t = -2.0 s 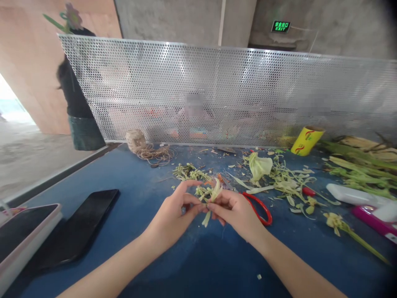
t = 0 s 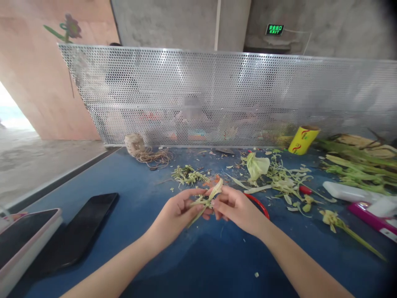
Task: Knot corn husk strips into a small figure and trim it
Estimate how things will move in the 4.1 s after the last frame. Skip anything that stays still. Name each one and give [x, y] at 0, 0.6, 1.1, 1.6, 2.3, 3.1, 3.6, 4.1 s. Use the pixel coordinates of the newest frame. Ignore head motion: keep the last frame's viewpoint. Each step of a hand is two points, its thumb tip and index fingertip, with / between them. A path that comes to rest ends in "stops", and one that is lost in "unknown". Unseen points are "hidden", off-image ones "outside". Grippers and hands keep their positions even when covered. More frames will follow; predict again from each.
knotted corn husk figure: [208, 199] [208, 202] [206, 206] [209, 209] [205, 204] [198, 196] [197, 197] [195, 191]
left hand: [207, 205]/[208, 193] [203, 199]/[204, 187] [195, 207]/[203, 202] [195, 205]/[202, 202] [200, 209]/[207, 197] [202, 199]/[202, 198] [203, 200]/[196, 200] [200, 197]/[198, 193]
right hand: [210, 200]/[206, 198] [214, 194]/[212, 196] [209, 208]/[211, 208] [213, 209]/[216, 208] [210, 199]/[214, 201] [216, 205]/[208, 199] [209, 209]/[201, 208] [209, 206]/[201, 209]

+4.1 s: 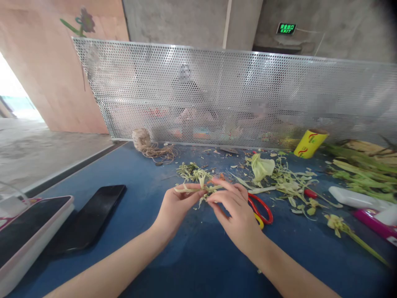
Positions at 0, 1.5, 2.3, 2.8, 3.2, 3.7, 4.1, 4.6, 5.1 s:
knotted corn husk figure: [202, 187] [211, 197] [210, 195] [209, 196] [209, 195] [205, 195] [208, 192] [215, 189] [209, 189]
left hand: [207, 193]/[205, 189] [215, 207]/[215, 203] [209, 195]/[208, 203] [212, 198]/[213, 207] [212, 199]/[211, 208] [212, 199]/[215, 204] [211, 198]/[212, 202] [216, 205]/[217, 202] [208, 193]/[210, 198]
right hand: [215, 202]/[208, 205] [215, 201]/[225, 208] [213, 206]/[217, 209] [214, 204]/[212, 191] [216, 199]/[216, 201] [219, 207]/[202, 200] [217, 200]/[212, 202] [216, 201]/[215, 203] [213, 202]/[220, 191]

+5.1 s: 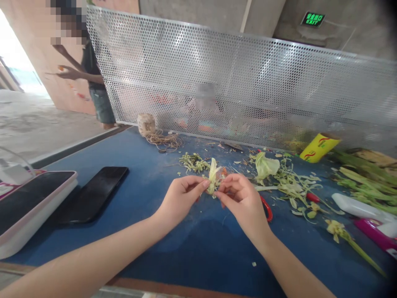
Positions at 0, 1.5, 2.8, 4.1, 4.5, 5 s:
knotted corn husk figure: [213, 180] [219, 188] [221, 188] [219, 185] [220, 183] [221, 182]
left hand: [211, 184]/[213, 189] [214, 198]/[218, 194] [216, 202]/[221, 198] [215, 199]/[218, 192] [216, 196]/[221, 188] [216, 198]/[221, 187]
right hand: [216, 192]/[223, 183] [224, 199]/[216, 201] [224, 199]/[228, 198] [222, 195]/[223, 192] [227, 193]/[222, 193] [230, 192]/[221, 192]

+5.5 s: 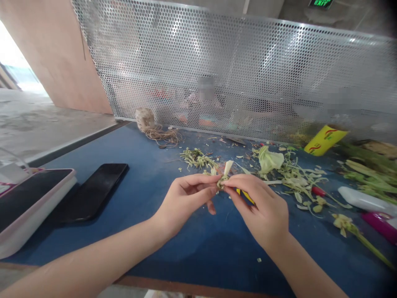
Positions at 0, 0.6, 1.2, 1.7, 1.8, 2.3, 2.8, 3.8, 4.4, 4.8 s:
knotted corn husk figure: [224, 177] [225, 179] [228, 180] [230, 185] [231, 185] [223, 180] [228, 180] [226, 183] [228, 188] [212, 180]
left hand: [219, 190]/[222, 181] [220, 188]/[222, 186] [223, 196]/[227, 189] [224, 197]/[227, 190] [224, 198]/[227, 190] [221, 194]/[218, 187] [223, 198]/[225, 181] [227, 204]/[225, 170] [223, 198]/[217, 158] [214, 184]/[212, 164]
right hand: [232, 190]/[226, 187] [230, 191]/[241, 177] [231, 193]/[245, 174] [233, 192]/[247, 163] [232, 192]/[246, 162] [227, 193]/[241, 160] [229, 194]/[238, 165] [230, 199]/[237, 178] [227, 201]/[233, 185] [230, 194]/[230, 183]

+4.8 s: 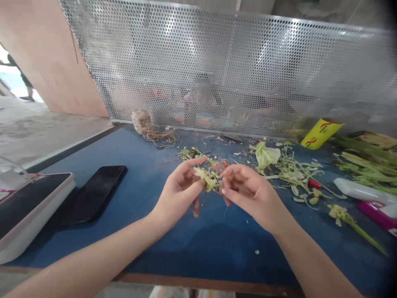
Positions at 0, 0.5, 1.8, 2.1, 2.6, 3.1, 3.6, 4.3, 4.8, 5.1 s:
knotted corn husk figure: [208, 178] [213, 178] [211, 187] [204, 179] [206, 186] [202, 178] [192, 166] [179, 155] [182, 157] [185, 159]
red and yellow scissors: [240, 192] [240, 192] [240, 192] [240, 192] [240, 192] [240, 192] [243, 191] [242, 181] [233, 192] [230, 195]
left hand: [209, 182]/[207, 163] [211, 183]/[206, 165] [212, 185]/[211, 185] [205, 180]/[207, 175] [213, 187]/[208, 187] [205, 176]/[201, 177] [197, 168]/[188, 166] [181, 156]/[176, 157] [185, 159]/[180, 159] [188, 162]/[183, 162]
right hand: [225, 190]/[224, 180] [216, 186]/[214, 179] [227, 177]/[221, 171] [220, 193]/[205, 192] [219, 191]/[219, 192] [233, 173]/[230, 175] [248, 192]/[245, 188] [232, 180]/[238, 178] [227, 181]/[229, 189] [221, 200]/[228, 191]

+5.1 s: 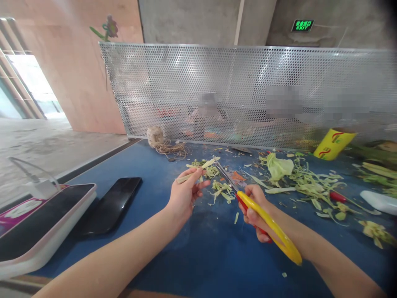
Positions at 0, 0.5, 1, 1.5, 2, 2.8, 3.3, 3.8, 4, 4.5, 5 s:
knotted corn husk figure: [201, 168] [199, 167] [206, 170] [209, 164] [242, 143] [256, 141] [192, 167] [193, 185] [202, 181] [207, 188] [209, 190]
red and yellow scissors: [250, 203] [250, 204] [251, 202] [255, 196] [293, 175] [306, 170] [281, 191] [263, 205] [264, 204] [273, 201] [273, 201]
left hand: [204, 170]/[199, 171] [202, 170]/[197, 170] [209, 171]/[204, 173] [213, 164]/[207, 167] [248, 144]/[240, 145] [264, 141]/[256, 142] [200, 165]/[196, 167] [196, 182]/[194, 183] [202, 180]/[202, 180] [192, 177]/[208, 186] [211, 197]/[210, 187]
right hand: [241, 208]/[246, 201] [242, 211]/[244, 200] [239, 204]/[246, 198] [238, 192]/[246, 192] [275, 167]/[278, 173] [285, 158]/[291, 172] unknown

